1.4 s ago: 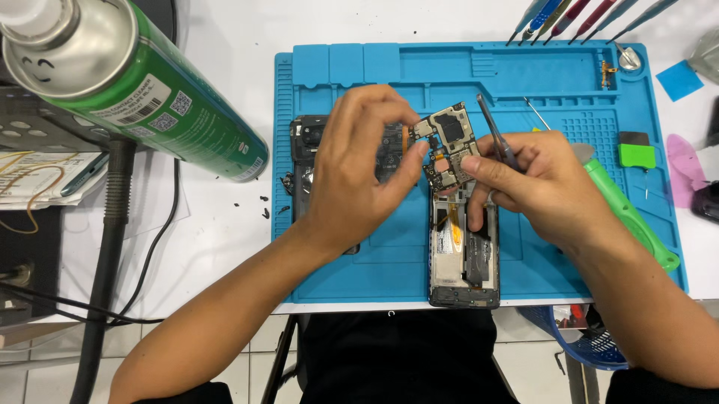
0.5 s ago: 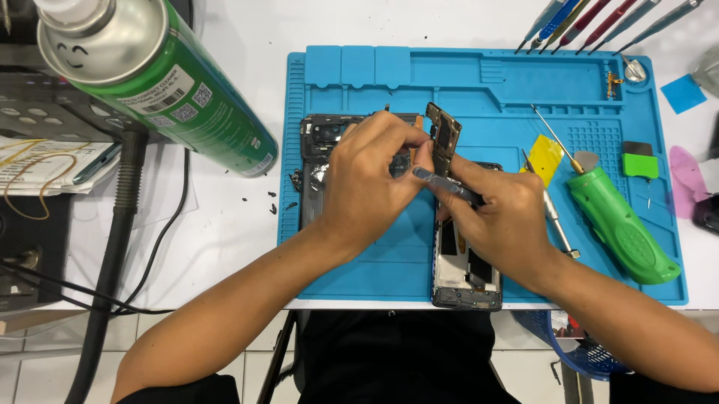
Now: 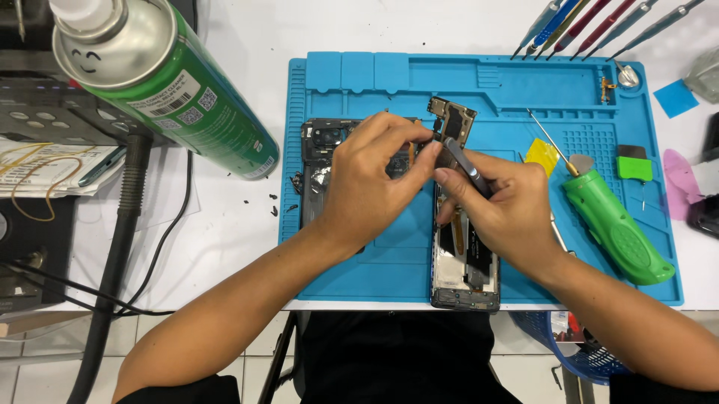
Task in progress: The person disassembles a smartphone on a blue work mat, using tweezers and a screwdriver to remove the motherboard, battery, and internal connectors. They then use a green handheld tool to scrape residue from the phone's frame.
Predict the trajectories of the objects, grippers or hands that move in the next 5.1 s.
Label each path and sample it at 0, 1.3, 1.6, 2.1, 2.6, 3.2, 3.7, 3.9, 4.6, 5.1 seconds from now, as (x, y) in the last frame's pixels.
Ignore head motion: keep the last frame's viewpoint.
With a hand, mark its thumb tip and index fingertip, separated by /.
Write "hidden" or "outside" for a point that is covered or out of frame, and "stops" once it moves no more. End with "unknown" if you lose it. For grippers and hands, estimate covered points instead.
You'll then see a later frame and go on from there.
phone motherboard: (451, 130) (456, 131) (468, 134) (463, 141) (460, 136) (461, 128) (479, 114) (465, 122) (452, 136) (469, 128)
grey metal tweezers: (467, 168) (499, 131) (505, 127) (506, 131) (525, 117) (529, 113) (525, 104) (501, 103) (559, 84) (548, 94)
left hand: (436, 151)/(431, 145) (407, 126)/(419, 83) (425, 145)/(448, 104) (416, 131)/(434, 121) (418, 131)/(425, 131) (426, 165)/(440, 98) (423, 138)/(409, 62) (417, 136)/(410, 69) (420, 156)/(425, 120) (439, 161)/(455, 132)
right hand: (439, 176)/(432, 190) (465, 158)/(475, 166) (473, 158)/(474, 162) (476, 161)/(458, 149) (487, 138)/(480, 145) (497, 136)/(485, 133) (494, 120)/(499, 89) (480, 126)/(480, 99) (543, 93)/(529, 86) (525, 112)/(501, 110)

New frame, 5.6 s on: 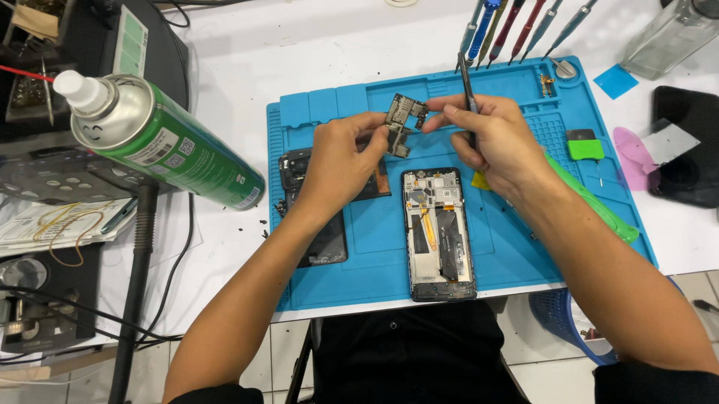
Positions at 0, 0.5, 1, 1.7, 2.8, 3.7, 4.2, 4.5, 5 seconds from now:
phone motherboard: (403, 122) (408, 129) (422, 133) (407, 137) stops
grey metal tweezers: (470, 99) (470, 98) (474, 95) (536, 70) (478, 276) (588, 231) (545, 200) (518, 217) (505, 230)
opened phone frame: (438, 235) (438, 235) (438, 235) (438, 235) (433, 231) (436, 236) (435, 259) stops
left hand: (392, 132)/(400, 123) (394, 140)/(403, 131) (418, 159)/(418, 132) (394, 159)/(403, 144) (393, 183)/(394, 173) (415, 194)/(428, 167) (416, 209)/(436, 186) (420, 216)/(440, 193) (419, 217)/(441, 195)
right hand: (448, 113)/(431, 109) (446, 115)/(431, 109) (443, 118)/(440, 109) (507, 74)/(483, 77) (437, 307)/(453, 228) (593, 227)/(540, 238) (506, 208)/(517, 195) (483, 217)/(496, 209) (469, 220)/(485, 215)

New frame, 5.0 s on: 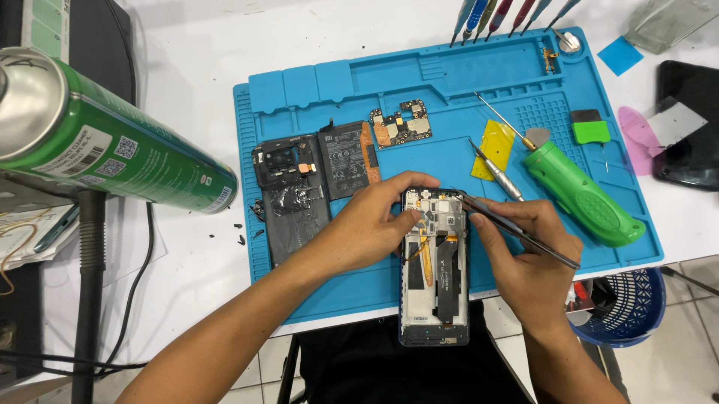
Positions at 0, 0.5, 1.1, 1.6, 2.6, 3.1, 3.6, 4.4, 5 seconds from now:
grey metal tweezers: (519, 231) (528, 197) (536, 197) (521, 202) (534, 224) (529, 218) (529, 217) (530, 105) (494, 92)
tiny green rubber piece: hidden hidden hidden hidden hidden hidden hidden (455, 139) (438, 125)
right hand: (477, 220)/(496, 215) (478, 203)/(497, 195) (491, 203)/(508, 198) (476, 205)/(491, 199) (491, 217)/(502, 213) (485, 214)/(496, 208) (485, 212)/(499, 206) (485, 133)/(497, 125) (464, 116)/(472, 111)

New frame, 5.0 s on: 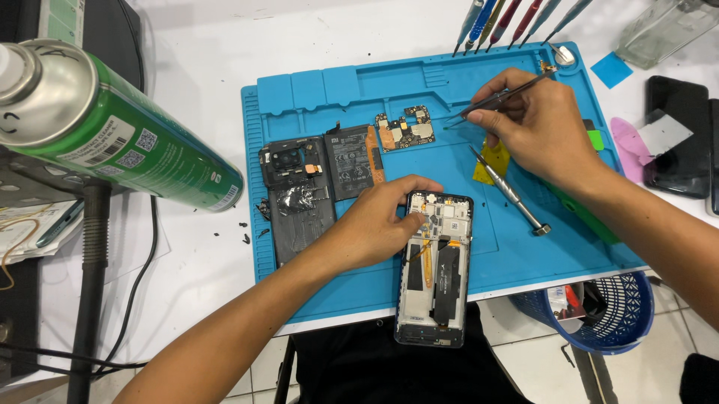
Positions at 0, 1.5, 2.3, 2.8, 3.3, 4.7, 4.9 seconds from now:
grey metal tweezers: (499, 99) (553, 223) (571, 229) (573, 236) (585, 231) (575, 209) (574, 211)
opened phone frame: (434, 268) (441, 262) (450, 266) (451, 261) (454, 270) (447, 261) (448, 263)
left hand: (426, 221)/(446, 198) (432, 220)/(456, 196) (440, 215)/(465, 192) (437, 220)/(467, 192) (444, 224)/(468, 198) (432, 212)/(458, 182) (432, 212)/(458, 182)
right hand: (470, 120)/(477, 117) (510, 224)/(522, 215) (524, 227)/(541, 221) (519, 226)/(542, 225) (535, 227)/(555, 221) (527, 213)/(547, 204) (528, 212)/(546, 205)

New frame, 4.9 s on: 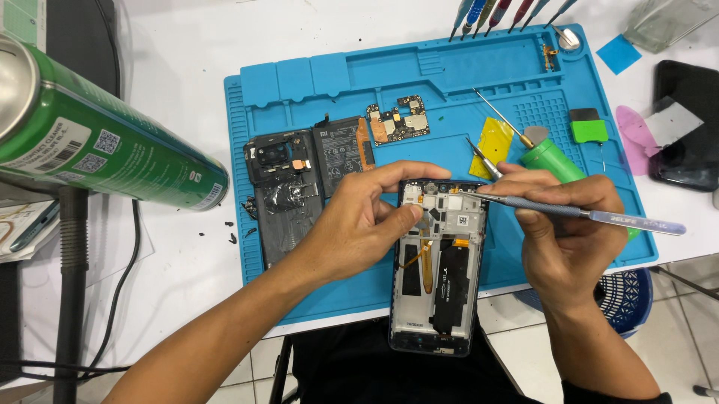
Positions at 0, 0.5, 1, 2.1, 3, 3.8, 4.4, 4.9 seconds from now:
grey metal tweezers: (574, 212) (589, 224) (570, 231) (573, 230) (577, 238) (583, 236) (553, 223) (551, 200)
opened phone frame: (438, 266) (445, 263) (433, 259) (443, 268) (448, 275) (450, 281) (443, 260) (441, 260)
right hand: (525, 213)/(544, 204) (535, 220)/(564, 211) (507, 219)/(532, 220) (522, 223)/(550, 220) (526, 230)/(552, 223) (536, 235)/(560, 222) (524, 220)/(523, 206) (525, 208)/(532, 200)

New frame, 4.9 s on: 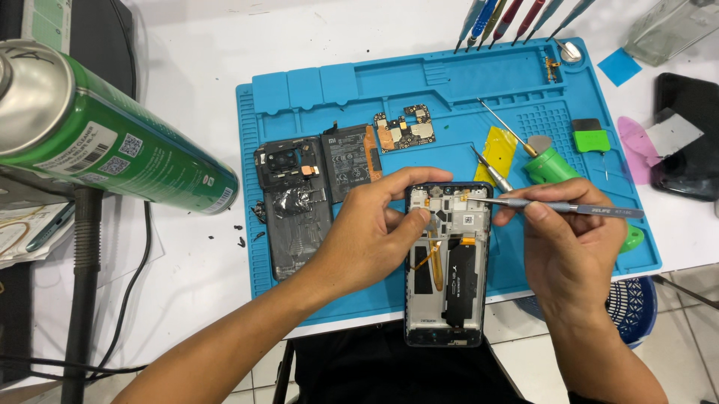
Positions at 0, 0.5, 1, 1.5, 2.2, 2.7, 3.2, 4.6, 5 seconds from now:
grey metal tweezers: (555, 206) (568, 134) (515, 98) (503, 105) (602, 106) (601, 206) (549, 234) (626, 144) (584, 222)
opened phone frame: (447, 264) (435, 266) (433, 265) (433, 266) (433, 258) (443, 252) (442, 249) (455, 182) (445, 157)
tiny sensor with orange flex cable: (464, 198) (464, 147) (450, 129) (451, 129) (453, 127) (453, 127) (453, 127) hidden hidden
left hand: (428, 219)/(453, 185) (418, 216)/(436, 188) (419, 215)/(434, 190) (420, 217)/(435, 191) (417, 209)/(434, 184) (424, 206)/(445, 181) (425, 212)/(448, 178) (404, 186)/(475, 195) (391, 169)/(458, 178)
right hand: (530, 214)/(536, 207) (514, 148)/(519, 146) (477, 120)/(483, 123) (462, 135)/(481, 119) (546, 139)/(550, 120) (566, 204)/(554, 188) (510, 226)/(505, 199) (535, 225)/(610, 104) (573, 231)/(589, 162)

